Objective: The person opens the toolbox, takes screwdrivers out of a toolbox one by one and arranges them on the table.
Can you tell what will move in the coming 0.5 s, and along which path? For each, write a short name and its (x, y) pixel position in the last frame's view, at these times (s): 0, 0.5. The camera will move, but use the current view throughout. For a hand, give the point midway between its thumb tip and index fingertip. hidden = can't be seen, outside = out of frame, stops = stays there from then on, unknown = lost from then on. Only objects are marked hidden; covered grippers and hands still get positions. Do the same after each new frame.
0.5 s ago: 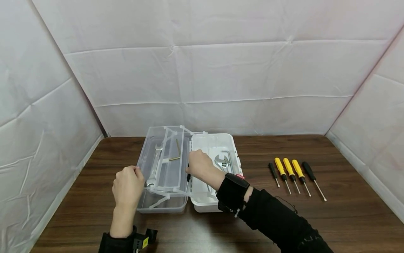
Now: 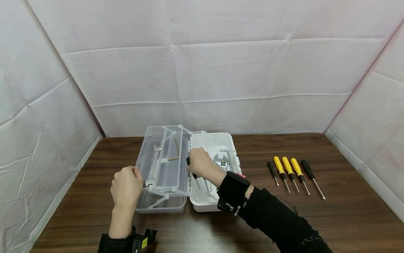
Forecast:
black-handled screwdriver: (193, 172) (206, 155)
right hand: (193, 166) (205, 154)

